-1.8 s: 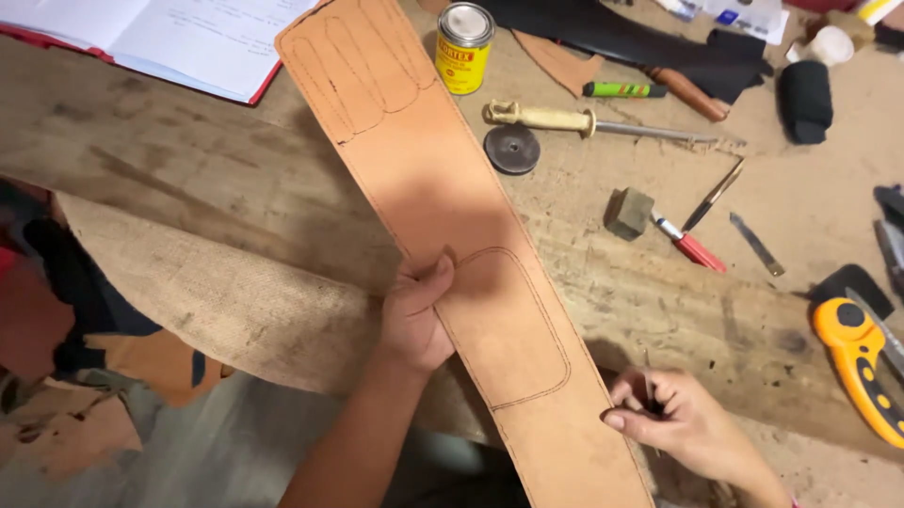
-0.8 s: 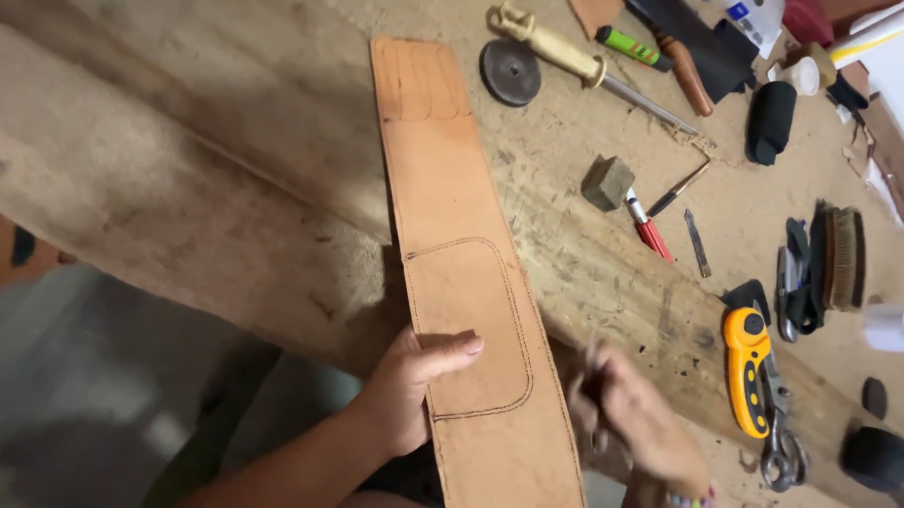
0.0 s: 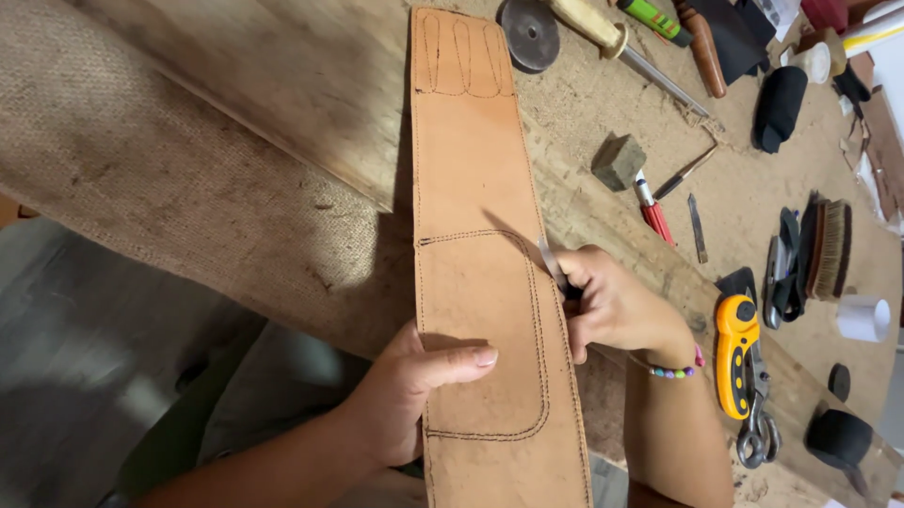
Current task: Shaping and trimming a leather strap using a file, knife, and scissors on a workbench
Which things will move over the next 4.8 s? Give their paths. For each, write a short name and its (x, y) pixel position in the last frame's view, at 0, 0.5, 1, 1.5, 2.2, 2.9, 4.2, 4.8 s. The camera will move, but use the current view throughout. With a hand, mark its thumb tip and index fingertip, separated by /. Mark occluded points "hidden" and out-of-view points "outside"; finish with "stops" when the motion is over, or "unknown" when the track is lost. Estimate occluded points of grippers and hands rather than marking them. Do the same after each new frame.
silver table knife: (565, 285) (563, 298) (563, 309) (572, 303) (568, 312) (573, 312) (571, 307) (574, 324)
right hand: (552, 367)/(525, 302) (575, 354)/(545, 329) (572, 357)/(557, 341) (583, 373)/(544, 329) (589, 378)/(550, 339) (597, 393)/(533, 332) (572, 391)/(558, 334) (588, 391)/(550, 355)

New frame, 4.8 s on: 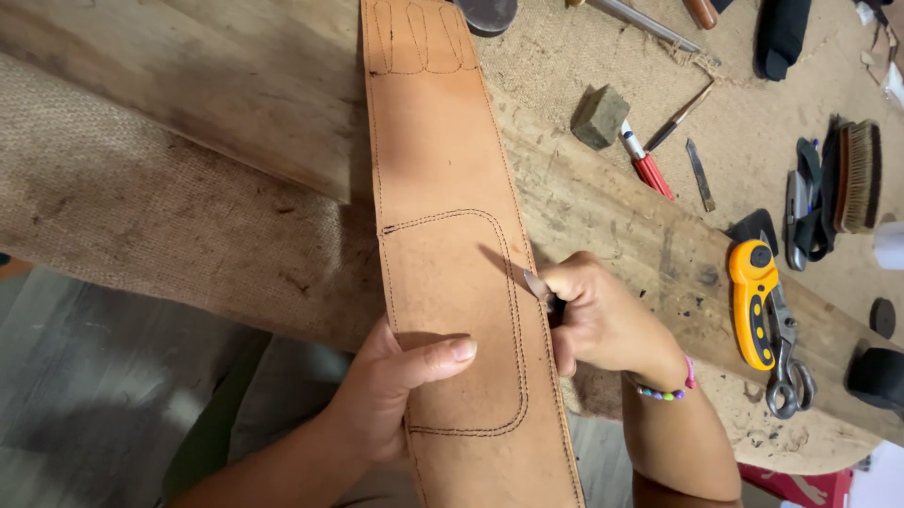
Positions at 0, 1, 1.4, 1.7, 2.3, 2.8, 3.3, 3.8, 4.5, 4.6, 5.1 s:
tan stitched leather strap: (463, 319) (453, 305) (464, 307) (458, 306) (456, 305) (421, 246) (425, 167) (581, 158) (575, 209) (580, 216) (579, 246)
silver table knife: (547, 296) (551, 342) (551, 293) (550, 313) (635, 148) (633, 383) (559, 386) (591, 422) (631, 451) (642, 460) (636, 438)
left hand: (469, 348)/(495, 304) (459, 335)/(483, 299) (472, 340)/(494, 291) (466, 337)/(493, 300) (471, 343)/(483, 299) (400, 208)/(409, 172) outside outside (538, 316)/(509, 243) (523, 343)/(494, 275) (574, 324)/(575, 323)
right hand: (559, 366)/(531, 331) (566, 388)/(567, 349) (582, 371)/(538, 318) (578, 374)/(548, 337) (587, 159)/(626, 180) (658, 406)/(563, 381) (517, 400)/(519, 378) (545, 422)/(535, 384) (589, 453)/(584, 442) (597, 468)/(603, 459) (666, 449)/(610, 429)

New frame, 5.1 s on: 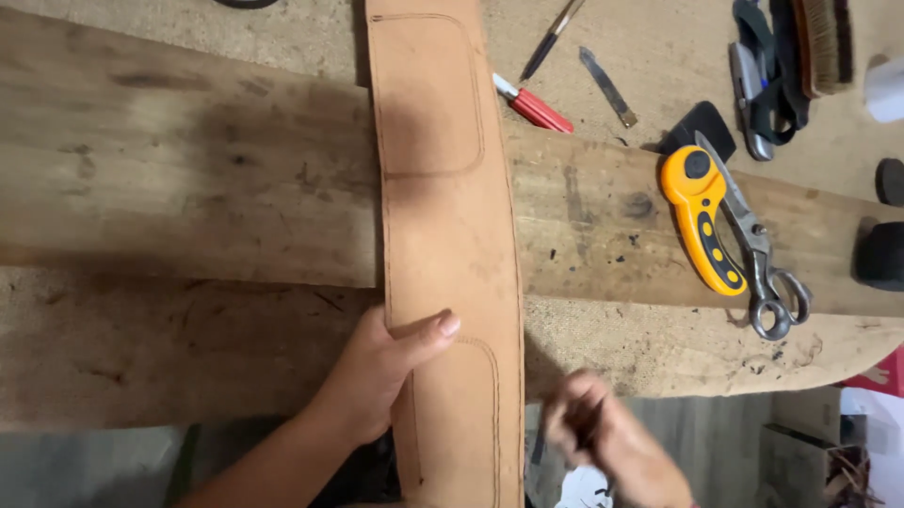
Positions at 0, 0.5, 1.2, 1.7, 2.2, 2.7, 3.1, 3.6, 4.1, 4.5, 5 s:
tan stitched leather strap: (449, 226) (434, 240) (431, 244) stops
silver table knife: (582, 419) (547, 280) (527, 299) (523, 312) (527, 300) (524, 319) (526, 328) (528, 336) (524, 317) (530, 336) (529, 338)
left hand: (456, 322)/(474, 313) (432, 353)/(465, 325) (428, 359)/(461, 323) (427, 361)/(461, 326) (431, 366)/(464, 334) (435, 366)/(459, 334) (435, 366)/(463, 328) (435, 365)/(461, 321) (436, 374)/(464, 347) (435, 370)/(460, 329) (439, 371)/(461, 332)
right hand: (607, 430)/(561, 411) (537, 383)/(558, 301) (529, 337)/(504, 306) (537, 398)/(478, 278) (534, 395)/(527, 314) (521, 405)/(518, 336) (536, 410)/(478, 285) (535, 404)/(481, 296) (524, 351)/(474, 291) (541, 420)/(481, 293) (534, 420)/(482, 302)

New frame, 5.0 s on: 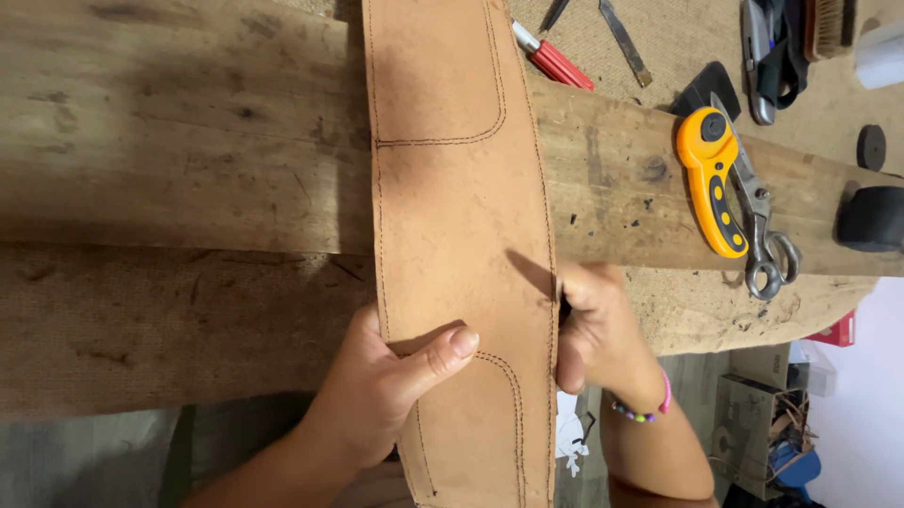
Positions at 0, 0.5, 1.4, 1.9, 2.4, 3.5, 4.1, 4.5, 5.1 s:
tan stitched leather strap: (459, 209) (461, 211) (466, 212) (464, 208) (464, 213) (439, 205) (441, 204) (444, 210) (449, 212)
silver table knife: (562, 302) (561, 304) (567, 295) (564, 332) (647, 189) (546, 268) (543, 308) (559, 229) (550, 275)
left hand: (474, 337)/(487, 297) (474, 338)/(489, 302) (480, 334)/(489, 293) (476, 330)/(483, 296) (479, 326)/(481, 288) (458, 335)/(462, 300) (460, 330)/(462, 292) (465, 336)/(472, 304) (468, 342)/(475, 304)
right hand: (576, 382)/(506, 266) (596, 402)/(504, 283) (599, 401)/(558, 299) (554, 376)/(496, 280) (592, 177)/(629, 219) (511, 316)/(491, 257) (513, 327)/(558, 322) (561, 275)/(559, 243) (554, 332)/(568, 288)

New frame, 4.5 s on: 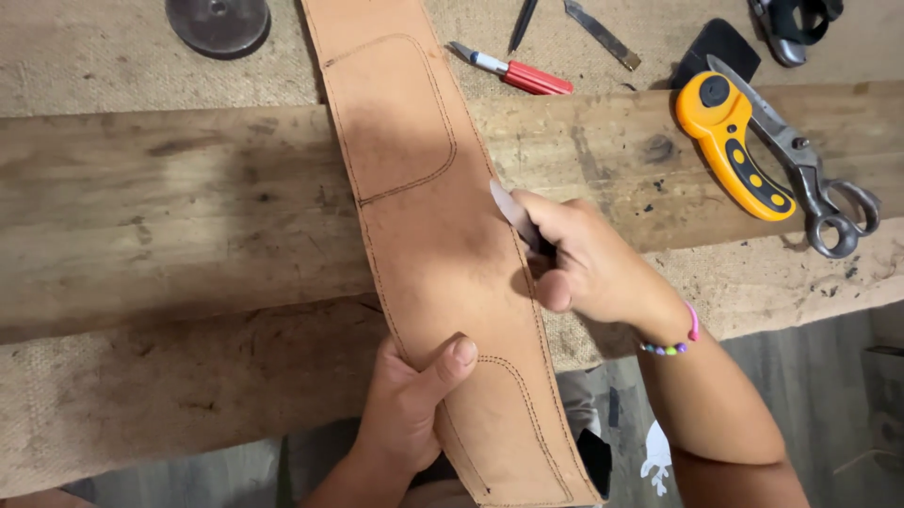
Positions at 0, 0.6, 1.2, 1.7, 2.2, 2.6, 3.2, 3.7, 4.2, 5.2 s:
tan stitched leather strap: (435, 237) (438, 238) (436, 241) (436, 240) (441, 238) (442, 235) (447, 225) (453, 223) (468, 220) (450, 229)
silver table knife: (531, 234) (545, 277) (541, 272) (547, 301) (554, 281) (560, 322) (592, 375) (538, 144) (539, 175) (562, 221)
left hand: (471, 349)/(481, 317) (472, 353)/(483, 317) (472, 358)/(480, 335) (474, 357)/(481, 326) (480, 355)/(489, 330) (478, 348)/(483, 310) (483, 330)/(477, 285) (490, 338)/(477, 283) (511, 325)/(514, 294) (489, 352)/(495, 291)
right hand: (527, 279)/(545, 246) (561, 331)/(563, 287) (582, 318)/(558, 282) (574, 358)/(563, 307) (582, 345)/(569, 289) (598, 397)/(507, 301) (575, 417)/(598, 392) (476, 143)/(532, 160) (489, 202)/(540, 223) (579, 305)/(569, 247)

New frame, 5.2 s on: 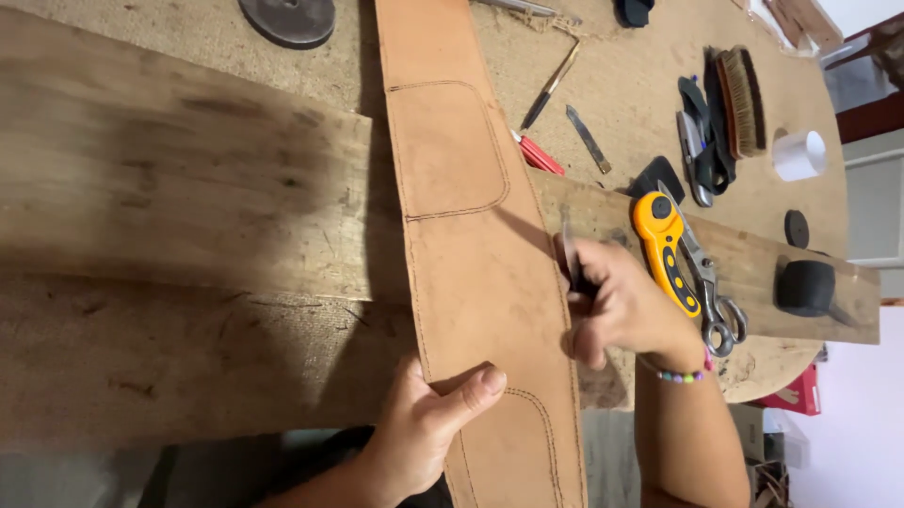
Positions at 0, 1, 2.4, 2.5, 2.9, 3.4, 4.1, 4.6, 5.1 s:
tan stitched leather strap: (477, 257) (479, 258) (469, 258) (469, 261) (452, 259) (460, 256) (467, 323) (467, 329) (441, 316)
silver table knife: (576, 272) (576, 269) (589, 217) (547, 275) (629, 270) (569, 391) (601, 388) (612, 309) (563, 242)
left hand: (499, 373)/(499, 322) (500, 372)/(508, 339) (487, 378)/(489, 337) (489, 384)/(494, 339) (473, 369)/(461, 322) (482, 379)/(478, 329) (484, 380)/(486, 339) (485, 382)/(485, 334) (466, 385)/(461, 349)
right hand: (591, 343)/(568, 297) (575, 362)/(580, 296) (543, 216)/(585, 221) (528, 350)/(545, 296) (626, 247)/(641, 244) (550, 402)/(560, 401) (617, 387)/(615, 394) (634, 309)/(615, 324) (715, 311)/(729, 273)

